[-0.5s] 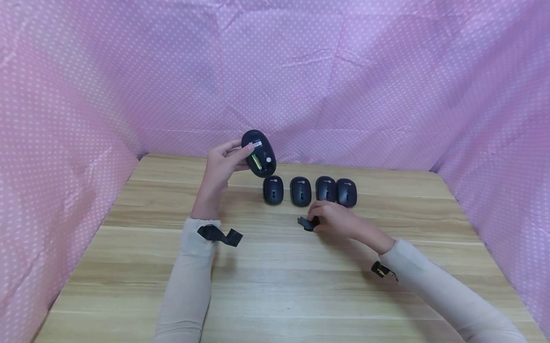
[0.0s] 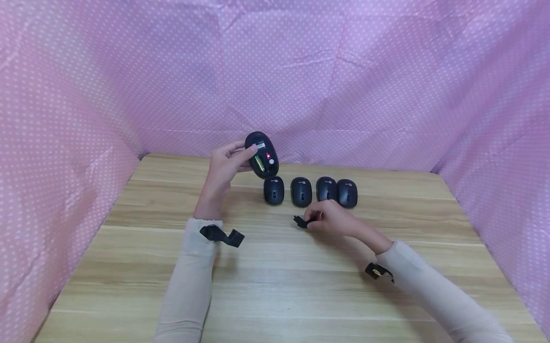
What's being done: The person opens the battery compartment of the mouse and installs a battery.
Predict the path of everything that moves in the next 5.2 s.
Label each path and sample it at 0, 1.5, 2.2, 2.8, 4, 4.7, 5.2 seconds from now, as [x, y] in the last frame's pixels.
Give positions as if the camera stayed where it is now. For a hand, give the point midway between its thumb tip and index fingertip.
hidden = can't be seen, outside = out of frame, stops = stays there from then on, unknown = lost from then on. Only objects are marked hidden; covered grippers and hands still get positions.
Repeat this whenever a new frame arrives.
grey and black wireless mouse: [262, 155] [274, 152] [273, 151] [278, 159] [276, 154] [282, 150] [285, 153]
black battery cover: [304, 221] [272, 165] [272, 169] [276, 171] [273, 166] [279, 163] [285, 167]
left hand: [252, 144] [264, 142] [264, 142] [268, 150] [265, 145] [273, 144] [276, 153]
right hand: [305, 226] [279, 164] [278, 169] [282, 170] [281, 162] [287, 158] [294, 157]

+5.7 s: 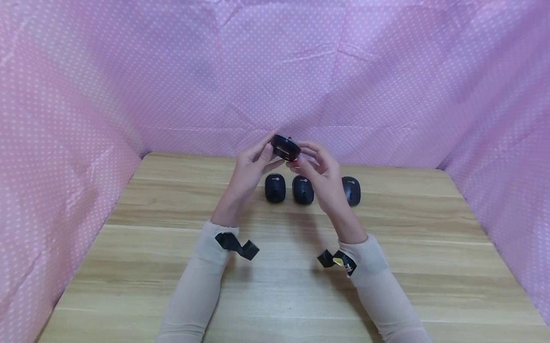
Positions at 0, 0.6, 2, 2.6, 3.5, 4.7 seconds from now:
grey and black wireless mouse: [286, 148] [283, 158] [244, 181] [242, 187] stops
left hand: [272, 136] [277, 141] [237, 175] [235, 182] stops
right hand: [296, 151] [296, 149] [248, 182] [245, 187] stops

